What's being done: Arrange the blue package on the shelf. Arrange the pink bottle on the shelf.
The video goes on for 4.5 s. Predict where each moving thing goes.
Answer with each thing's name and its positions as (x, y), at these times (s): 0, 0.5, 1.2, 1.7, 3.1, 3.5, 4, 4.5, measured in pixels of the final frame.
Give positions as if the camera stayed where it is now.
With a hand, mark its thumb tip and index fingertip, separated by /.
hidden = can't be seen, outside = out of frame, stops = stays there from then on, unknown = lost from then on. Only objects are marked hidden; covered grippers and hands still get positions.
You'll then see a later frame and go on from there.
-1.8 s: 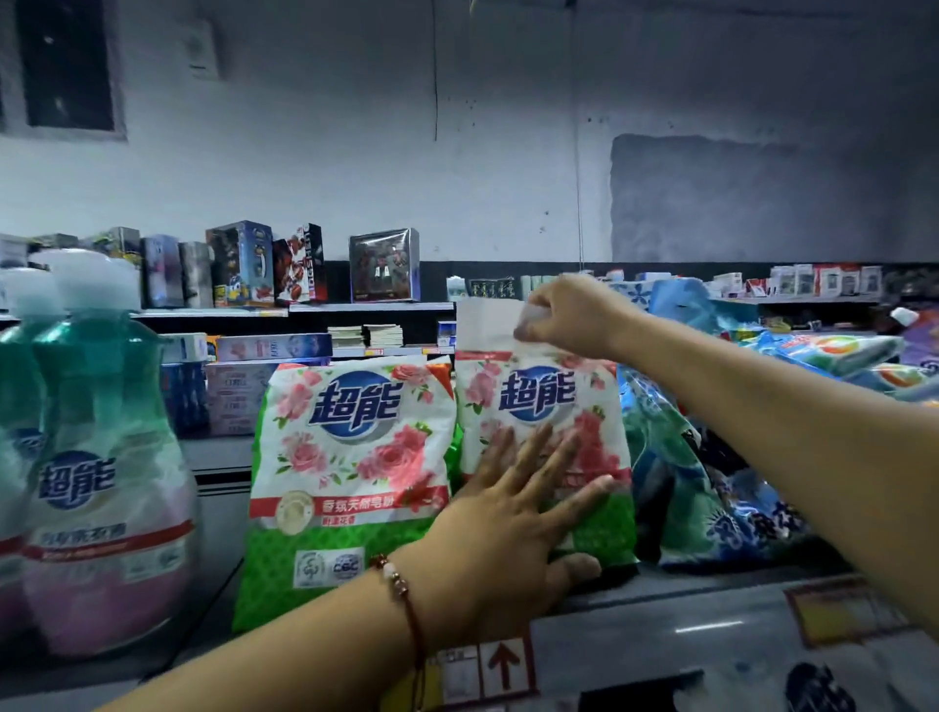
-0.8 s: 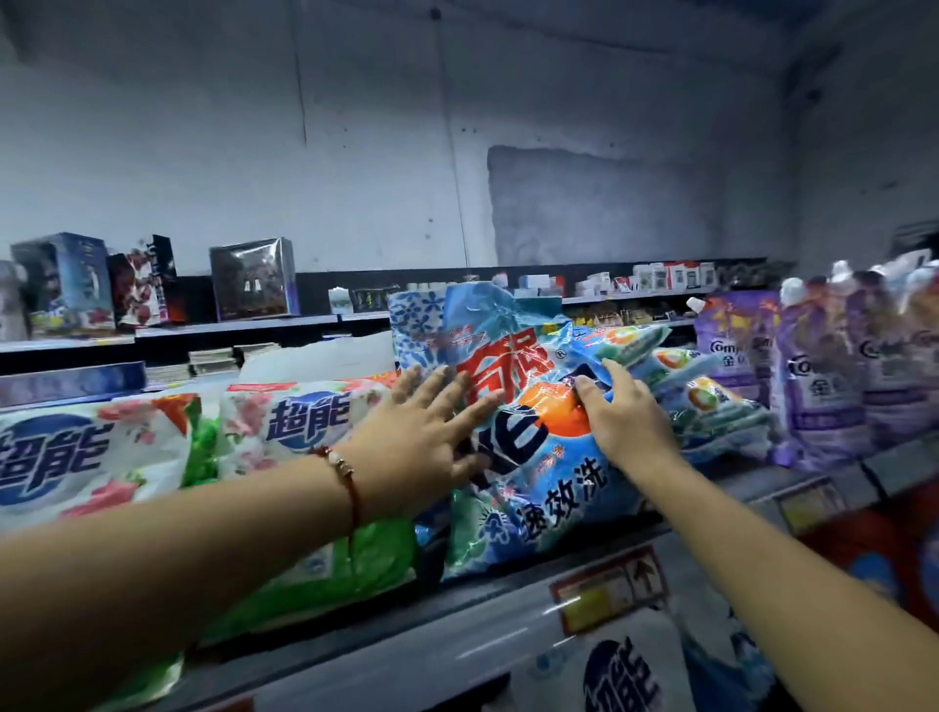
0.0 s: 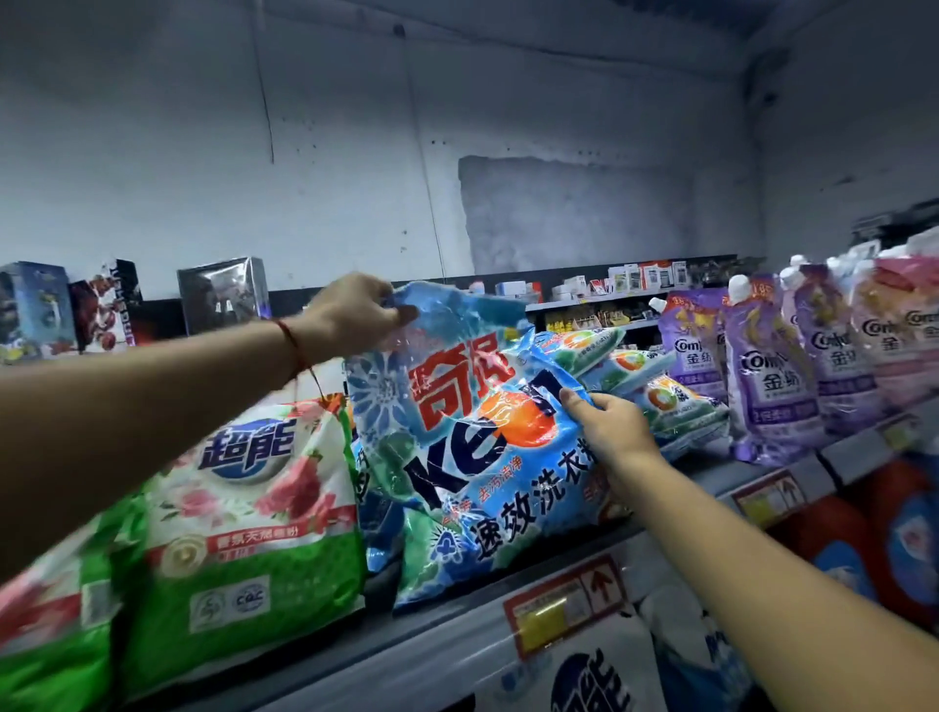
blue detergent bag: (477, 440) (470, 438) (463, 415) (463, 415) hidden hidden hidden hidden
left hand: (419, 311)/(403, 323) (489, 456)/(476, 343) (411, 627)/(391, 500) outside outside outside unknown
right hand: (563, 384)/(573, 415) (490, 401)/(527, 349) (474, 481)/(498, 428) outside outside outside outside unknown

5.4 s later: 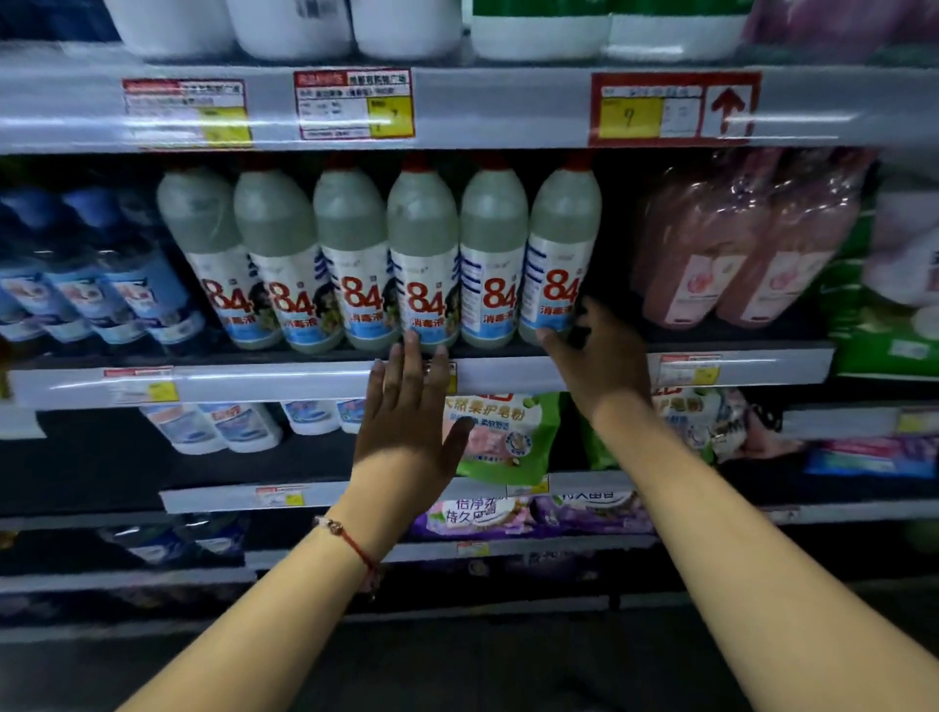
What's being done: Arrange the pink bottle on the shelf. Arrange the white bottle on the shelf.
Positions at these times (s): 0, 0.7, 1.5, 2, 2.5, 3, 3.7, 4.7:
left hand: (465, 415)/(431, 350) (461, 406)/(427, 343) (414, 391)/(368, 332) (358, 398)/(311, 341) (381, 391)/(335, 348) (356, 381)/(307, 326) (339, 382)/(286, 327) (382, 397)/(354, 339)
right hand: (537, 330)/(564, 303) (457, 396)/(477, 340) (516, 375)/(547, 317) (453, 392)/(486, 324) (450, 394)/(489, 329) (449, 396)/(484, 328) stops

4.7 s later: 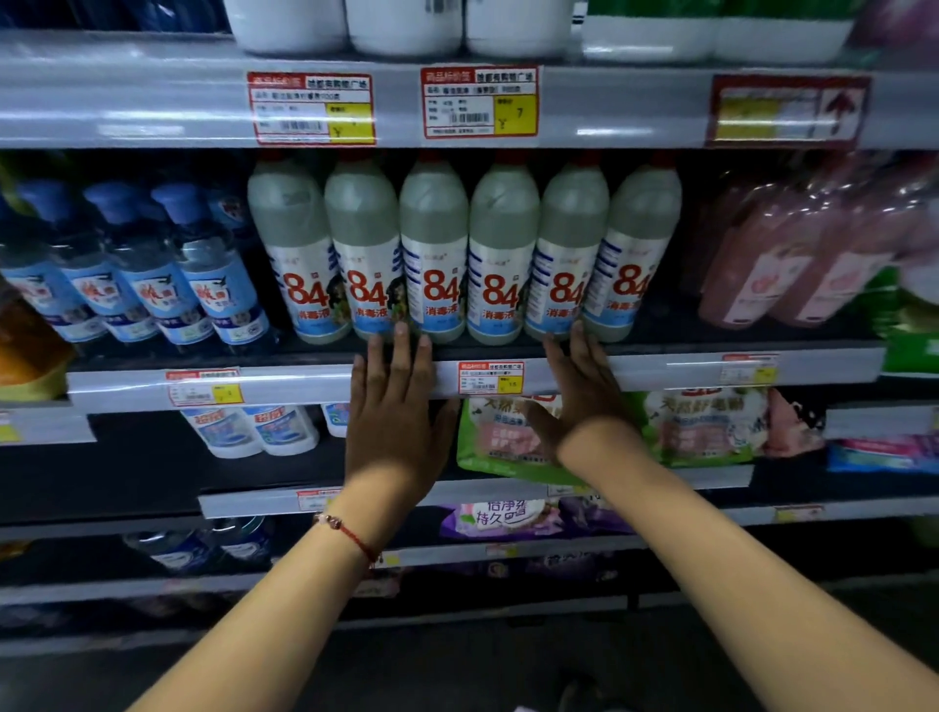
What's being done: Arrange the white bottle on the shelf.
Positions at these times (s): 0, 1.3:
left hand: (451, 398)/(419, 339) (207, 438)/(181, 377)
right hand: (522, 394)/(548, 326) (253, 367)/(286, 309)

